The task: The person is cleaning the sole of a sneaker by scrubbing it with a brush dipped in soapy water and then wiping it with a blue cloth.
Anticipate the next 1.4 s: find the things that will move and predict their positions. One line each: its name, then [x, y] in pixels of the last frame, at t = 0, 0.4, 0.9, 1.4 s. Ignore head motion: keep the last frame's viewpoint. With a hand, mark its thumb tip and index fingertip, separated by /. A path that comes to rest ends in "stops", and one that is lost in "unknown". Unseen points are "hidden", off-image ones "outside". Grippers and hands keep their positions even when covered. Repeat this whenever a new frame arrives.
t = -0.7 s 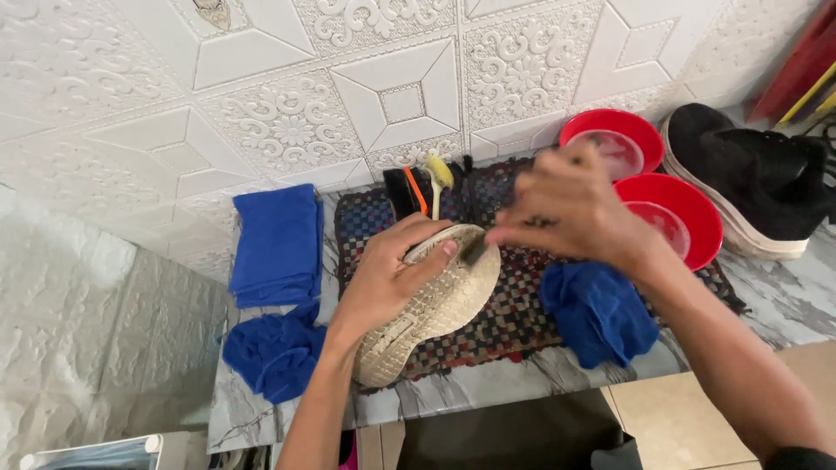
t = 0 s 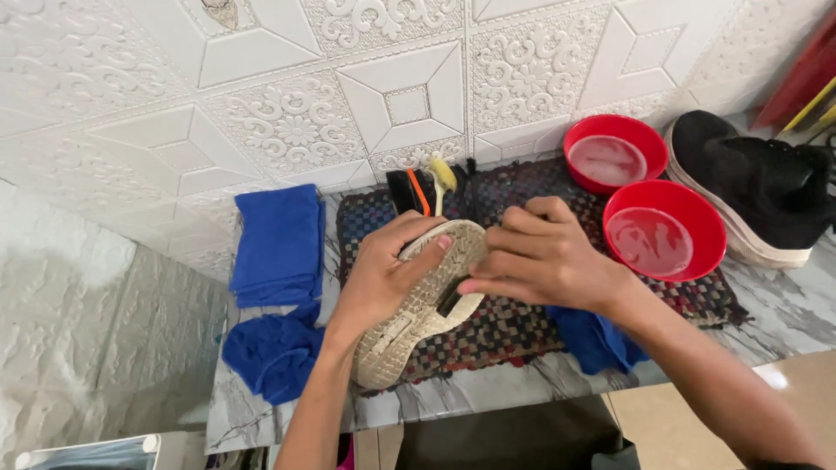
small black scrub brush: [452, 298] [470, 239] [493, 213] [615, 156]
left hand: [448, 238]/[460, 221] [440, 227]/[450, 216] [444, 233]/[454, 224] [423, 247]/[438, 223]
right hand: [450, 285]/[477, 273] [484, 226]/[509, 216] [507, 203]/[532, 180] [655, 155]/[632, 145]

